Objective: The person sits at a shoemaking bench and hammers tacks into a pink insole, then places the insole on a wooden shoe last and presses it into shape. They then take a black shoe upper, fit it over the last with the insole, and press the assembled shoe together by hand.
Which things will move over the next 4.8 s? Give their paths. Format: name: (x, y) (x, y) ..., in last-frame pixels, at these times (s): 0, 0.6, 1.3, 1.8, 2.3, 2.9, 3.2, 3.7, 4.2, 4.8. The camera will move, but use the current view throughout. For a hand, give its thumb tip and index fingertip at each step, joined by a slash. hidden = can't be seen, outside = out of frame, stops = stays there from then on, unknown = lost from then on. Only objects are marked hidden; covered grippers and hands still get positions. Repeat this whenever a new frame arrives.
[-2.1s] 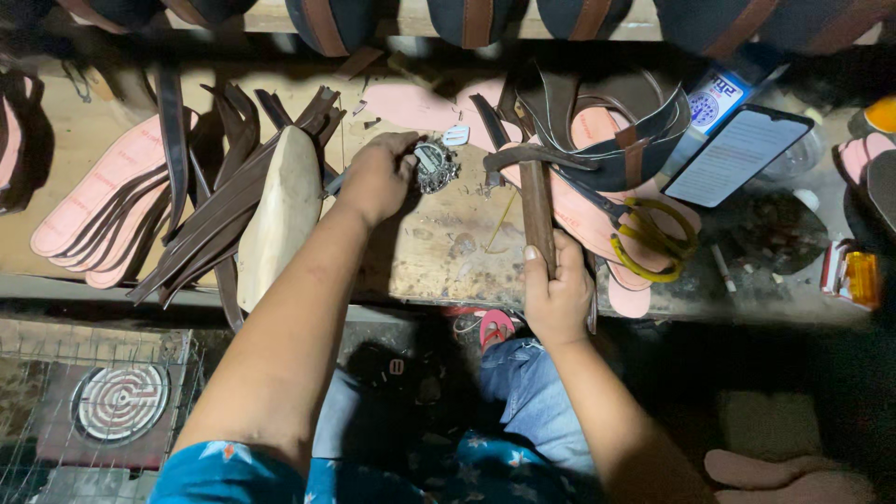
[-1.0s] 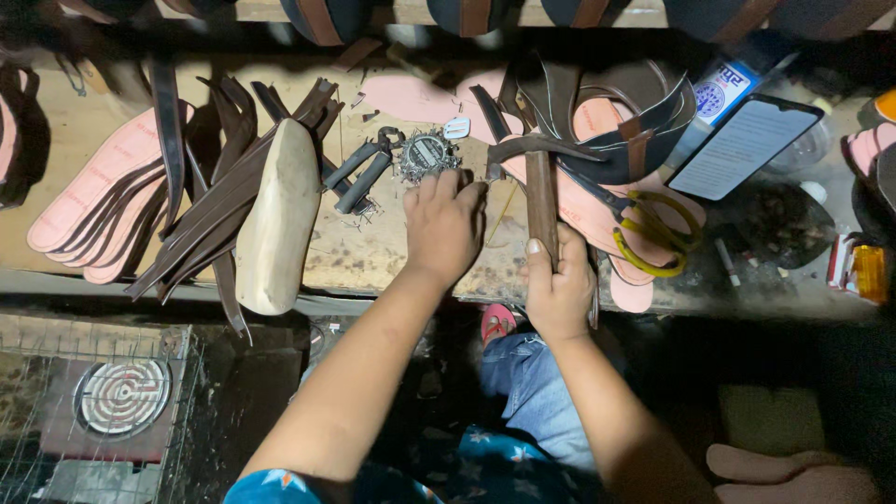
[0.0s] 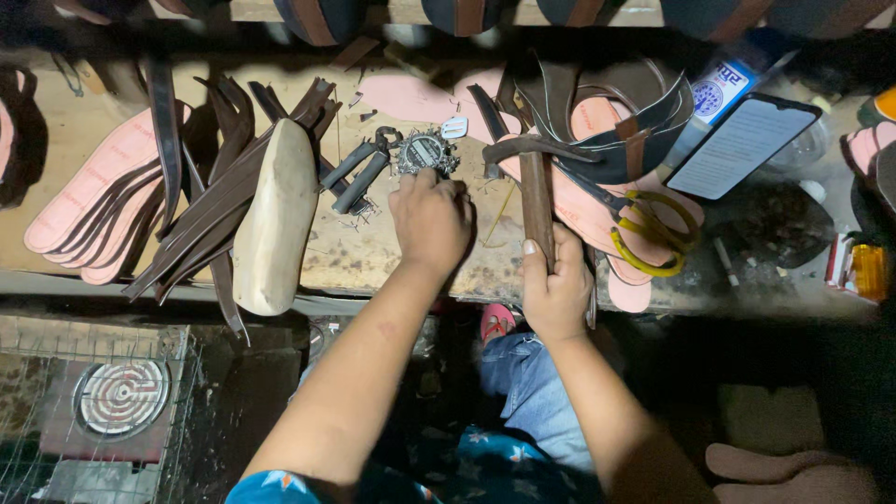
wooden-handled hammer: (536, 196) (536, 194) (513, 229) (470, 292) (458, 290) (451, 292) (489, 247) (518, 216) (532, 212) (532, 211)
left hand: (464, 201)/(458, 196) (436, 228)/(434, 219) (395, 274)/(394, 263) (401, 272)/(394, 257) (402, 273)/(393, 254) (399, 273)/(393, 254) (398, 282)/(400, 276) (364, 219)/(364, 211) (452, 202)/(459, 191) (437, 211)/(438, 199)
right hand: (532, 246)/(544, 227) (532, 247)/(544, 230) (514, 284)/(524, 254) (481, 346)/(493, 303) (469, 349)/(476, 298) (466, 349)/(472, 303) (498, 298)/(512, 256) (524, 266)/(536, 230) (534, 262)/(543, 231) (532, 259)/(537, 233)

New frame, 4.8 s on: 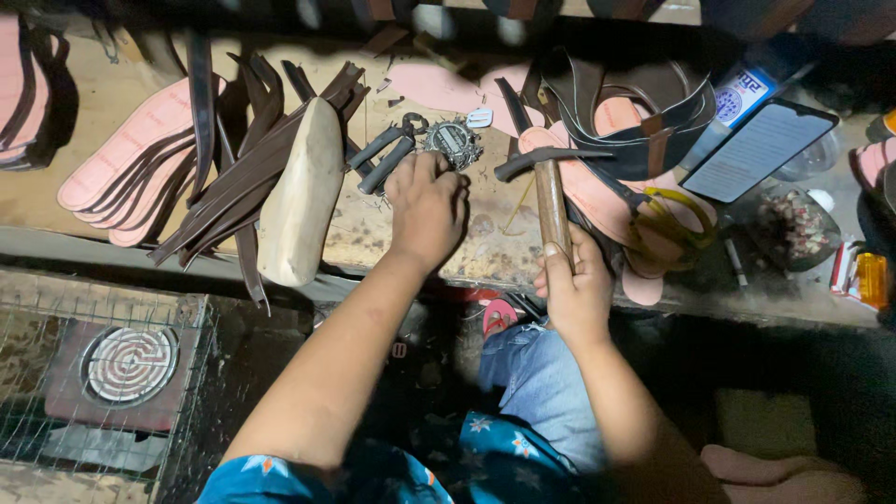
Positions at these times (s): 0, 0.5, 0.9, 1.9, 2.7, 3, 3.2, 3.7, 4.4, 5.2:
wooden-handled hammer: (552, 203) (552, 203) (553, 203) (546, 211) (517, 253) stops
wooden shoe last: (302, 195) (302, 195) (302, 195) (302, 195) (305, 190) (307, 198) (317, 247) (400, 409) (318, 465) outside
pink insole: (595, 196) (595, 196) (595, 196) (595, 196) (576, 186) (583, 178) (608, 157) (434, 382) (388, 431) (356, 465)
left hand: (461, 196)/(463, 184) (468, 191)/(470, 179) (383, 197)/(382, 190) (436, 221)/(434, 202) (321, 251)/(257, 236) (262, 234)/(243, 224) (228, 315)/(243, 293) (301, 444)/(331, 425) (345, 492)/(321, 428) (298, 497)/(295, 463)
right hand: (550, 248)/(556, 224) (552, 250)/(554, 229) (552, 247)/(553, 235) (549, 256)/(554, 223) (581, 252)/(593, 217) (602, 225)/(614, 212) (634, 196)/(643, 187) (496, 417)/(487, 398) (379, 486)/(344, 443) outside/(302, 479)

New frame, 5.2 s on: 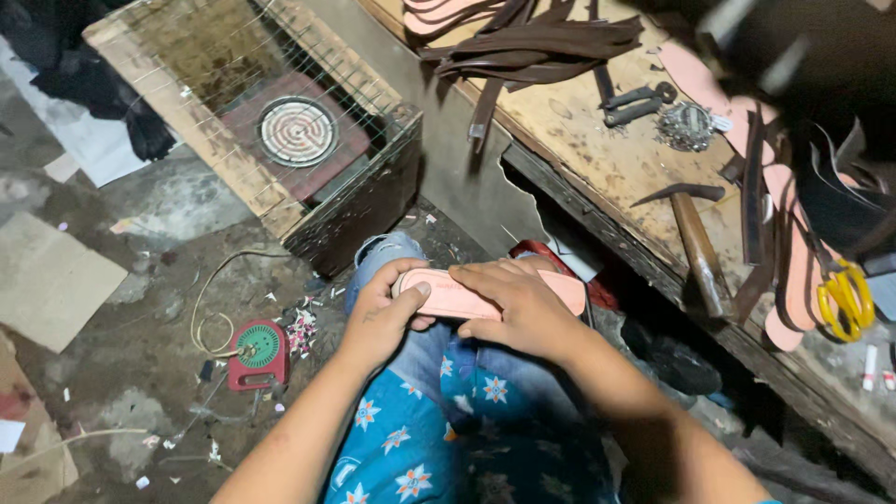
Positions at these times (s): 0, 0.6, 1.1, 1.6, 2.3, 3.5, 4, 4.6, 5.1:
wooden shoe last: (399, 287) hidden hidden (361, 304) (272, 321) (289, 326) (338, 304) (391, 281) (388, 284)
pink insole: (486, 294) (445, 286) (408, 289) (389, 275) (346, 316) (385, 284) (385, 284) (409, 308) (406, 310)
left hand: (424, 288)/(427, 267) (385, 295)/(385, 273) (344, 301)/(345, 280) (327, 290)/(326, 269) (270, 343)/(273, 315) (339, 336)/(314, 285) (335, 323)/(325, 283) (339, 335)/(335, 307) (336, 335)/(332, 308)
right hand: (467, 336)/(455, 270) (440, 332)/(415, 271) (404, 333)/(373, 276) (373, 318)/(348, 264) (325, 369)/(295, 306) (370, 332)/(339, 282) (368, 331)/(337, 281) (491, 259)/(485, 248) (488, 253)/(484, 248)

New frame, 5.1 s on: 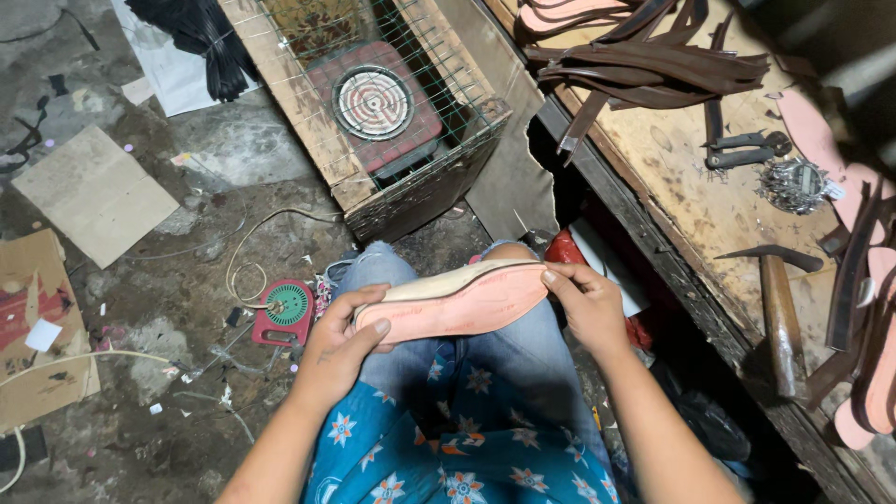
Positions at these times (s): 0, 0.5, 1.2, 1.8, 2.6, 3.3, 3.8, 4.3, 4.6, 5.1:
wooden shoe last: (445, 284) hidden hidden (454, 266) (472, 260) (460, 268) (471, 266) stops
pink insole: (452, 312) (456, 281) (454, 283) (456, 289) (478, 282) (473, 293) (488, 290) stops
left hand: (383, 323)/(383, 295) (397, 293)/(395, 263) (404, 321)/(395, 266) (402, 323)/(395, 274) (419, 320)/(412, 269) (417, 332)/(413, 277) (417, 332)/(410, 277) (411, 328)/(412, 275) (411, 325)/(404, 271) (409, 329)/(410, 282)
right hand: (548, 274)/(543, 267) (437, 322)/(433, 265) (438, 324)/(430, 267) (728, 184)/(729, 178) (720, 170)/(742, 168) (558, 220)/(559, 212) (390, 304)/(392, 297) (378, 307)/(380, 299) (387, 318)/(383, 303) (376, 310)/(378, 305)

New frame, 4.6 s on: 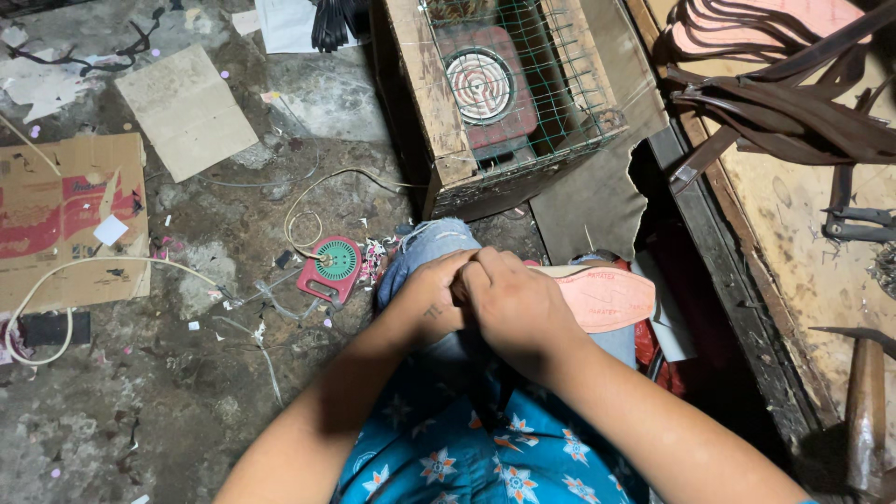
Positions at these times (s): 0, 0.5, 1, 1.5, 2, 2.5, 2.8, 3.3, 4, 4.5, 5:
wooden-handled hammer: (867, 392) (867, 392) (867, 392) (867, 389) (560, 313) (575, 325) (545, 321) (755, 290) (807, 316) stops
wooden shoe last: (560, 270) (568, 271) (571, 272) (540, 318) (534, 307) (519, 309) (556, 269) (539, 314) (554, 354) (517, 343) (521, 345)
pink insole: (577, 298) (584, 299) (580, 295) (554, 295) (572, 293) (552, 287) (567, 287) (550, 290) (590, 261) (531, 250) (533, 253)
left hand: (488, 313)/(494, 259) (490, 317)/(501, 271) (487, 315)/(497, 267) (488, 318)/(493, 265) (500, 311)/(506, 263) (491, 306)/(498, 259) (489, 309)/(499, 265) (502, 315)/(500, 256) (536, 335)/(580, 321) (491, 275)/(530, 281) (482, 274)/(533, 280)
right hand: (477, 300)/(477, 285) (473, 290)/(476, 286) (481, 301)/(486, 265) (835, 426)/(890, 424) (571, 365)/(575, 336) (563, 355)/(579, 309) (535, 355)/(537, 319) (749, 336)/(791, 308) (599, 311)/(620, 241) (551, 292)/(562, 229) (554, 298)/(557, 238)

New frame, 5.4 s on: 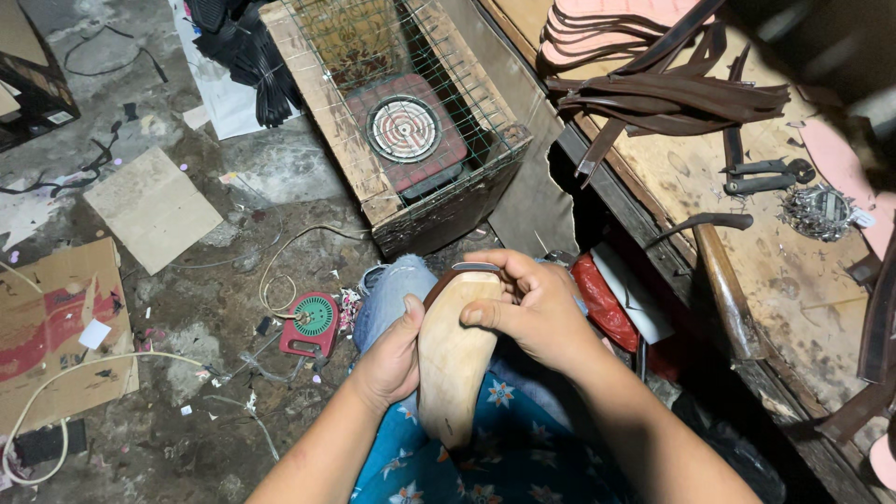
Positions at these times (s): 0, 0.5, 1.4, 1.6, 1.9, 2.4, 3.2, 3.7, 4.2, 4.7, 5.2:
wooden shoe last: (456, 358) (475, 309) (491, 348) (478, 329) (478, 337) (391, 294) hidden hidden hidden hidden hidden
pink insole: (451, 274) (475, 278) (520, 283) (485, 302) (481, 307) (475, 307) (489, 301) stops
left hand: (412, 297)/(469, 299) (437, 298)/(492, 314) (485, 371)/(504, 308) (444, 327)/(480, 270) (475, 354)/(513, 294) (532, 345)/(532, 312) (541, 344)/(534, 309) (544, 327)/(537, 304) (538, 330)/(539, 291) (542, 341)/(544, 289) (543, 346)/(542, 287)
right hand: (466, 313)/(467, 264) (495, 223)/(500, 215) (584, 281)/(573, 253) (563, 331)/(558, 295) (557, 335)/(556, 306) (562, 337)/(559, 308) (717, 193)/(723, 181) (739, 161)/(742, 165) (605, 289)/(605, 279) (748, 200)/(761, 192) (870, 233)/(873, 229)

